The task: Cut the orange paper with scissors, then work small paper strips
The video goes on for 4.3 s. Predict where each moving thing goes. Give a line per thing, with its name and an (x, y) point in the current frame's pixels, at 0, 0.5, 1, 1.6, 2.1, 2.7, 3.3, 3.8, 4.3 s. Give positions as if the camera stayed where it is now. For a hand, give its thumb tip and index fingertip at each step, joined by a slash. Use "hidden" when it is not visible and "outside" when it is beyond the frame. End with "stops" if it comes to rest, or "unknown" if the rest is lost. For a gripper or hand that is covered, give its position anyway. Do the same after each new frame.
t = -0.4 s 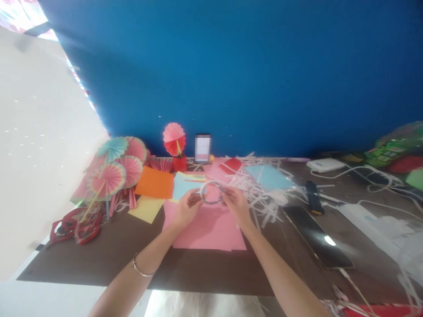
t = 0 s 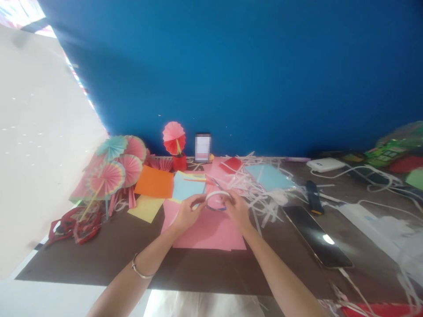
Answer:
right hand: (224, 195)/(220, 194) (218, 196)/(214, 194) (217, 200)/(214, 193) (220, 195)/(219, 192) (220, 195)/(218, 196) (226, 190)/(224, 193) (217, 201)/(214, 198) (211, 202)/(206, 204) (250, 188)/(250, 179)

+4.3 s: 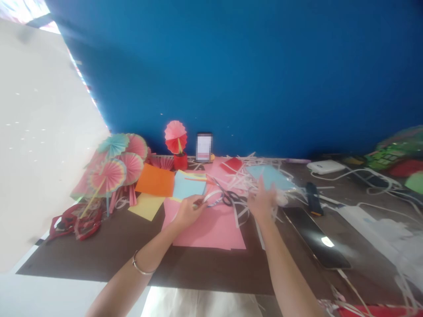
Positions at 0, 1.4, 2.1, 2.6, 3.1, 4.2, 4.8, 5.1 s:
white tape roll: (212, 198) (216, 202) (216, 200) (212, 201) (215, 203) (229, 198) hidden hidden
narrow orange paper strip: (196, 180) (196, 180) (196, 180) (196, 180) (196, 180) (196, 180) (200, 194) (204, 197)
narrow light blue paper strip: hidden hidden hidden hidden hidden hidden (198, 203) (205, 191)
piece of white tape: hidden hidden hidden hidden hidden hidden (227, 189) (221, 196)
right hand: (250, 188)/(251, 179) (231, 187)/(230, 190) (294, 197)/(290, 199) (213, 198)/(210, 199) (216, 202)/(215, 203) (244, 186)/(244, 187) (233, 192)/(233, 190) (220, 199)/(217, 196)

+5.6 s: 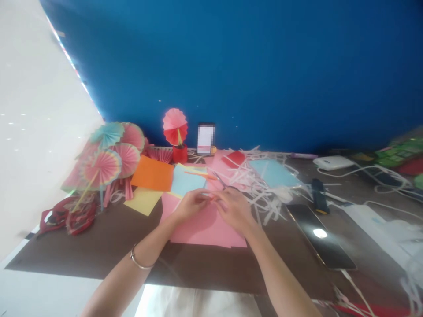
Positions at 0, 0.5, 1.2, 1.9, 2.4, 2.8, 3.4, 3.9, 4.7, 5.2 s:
narrow orange paper strip: (208, 195) (202, 188) (200, 188) (199, 188) (203, 189) (201, 189) (205, 190) stops
piece of white tape: (213, 196) (211, 197) (210, 197) (209, 196) (212, 195) (209, 195) (203, 188) stops
left hand: (212, 201)/(213, 193) (211, 204)/(215, 195) (211, 204)/(215, 196) (208, 203)/(213, 195) (215, 197)/(218, 196) (204, 189)/(210, 191) (196, 182)/(201, 183) (195, 181)/(200, 183) (195, 182)/(200, 181) (201, 184)/(207, 184)

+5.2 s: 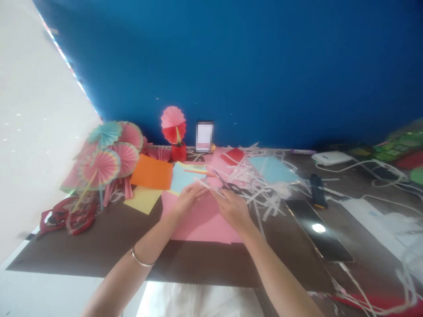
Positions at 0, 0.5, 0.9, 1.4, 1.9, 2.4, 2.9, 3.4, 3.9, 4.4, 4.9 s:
narrow orange paper strip: (206, 187) (205, 188) (205, 188) (206, 188) (208, 194) (208, 195) (208, 196) (208, 197) (211, 188) (210, 190) (206, 188)
piece of white tape: (204, 184) (203, 185) (202, 185) (199, 182) (208, 191) (208, 191) (209, 191) (210, 190) (210, 186) (208, 188) (203, 186)
left hand: (200, 181)/(207, 182) (196, 180)/(199, 179) (194, 179)/(197, 176) (208, 189)/(205, 186) (205, 189)/(206, 186) (199, 190)/(205, 182) (193, 191)/(204, 183) (189, 193)/(203, 180) (195, 191)/(204, 177) (200, 187)/(205, 178) (200, 186)/(200, 174)

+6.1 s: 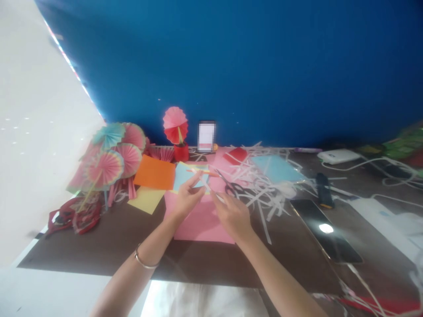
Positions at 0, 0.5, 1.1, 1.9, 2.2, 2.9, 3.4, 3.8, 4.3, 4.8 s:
piece of white tape: (206, 186) (206, 186) (202, 186) (201, 186) (201, 186) (201, 186) (199, 181) (202, 187) hidden hidden
left hand: (206, 189)/(201, 171) (206, 189)/(201, 171) (199, 180)/(197, 172) (196, 178)/(187, 166) (197, 178)/(187, 166) (200, 181)/(184, 164) (206, 185)/(184, 164) (199, 180)/(184, 164) (205, 186)/(195, 167) (205, 185)/(203, 173)

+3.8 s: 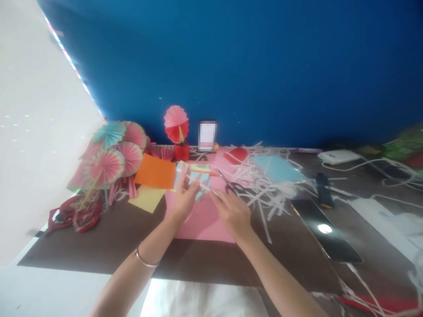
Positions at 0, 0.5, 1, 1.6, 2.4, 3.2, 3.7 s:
narrow orange paper strip: (207, 188) (209, 188) (211, 189) (212, 188) (218, 191) (216, 192) (216, 195)
left hand: (200, 179)/(185, 163) (206, 185)/(197, 166) (206, 185)/(204, 172) (205, 184)/(202, 171) (209, 188)/(199, 170) (212, 195)/(218, 189) (211, 196)/(215, 197)
right hand: (218, 197)/(209, 191) (221, 197)/(212, 189) (222, 195)/(216, 190) (223, 197)/(217, 195) (225, 191)/(221, 191) (224, 193)/(220, 192) (220, 195)/(217, 196)

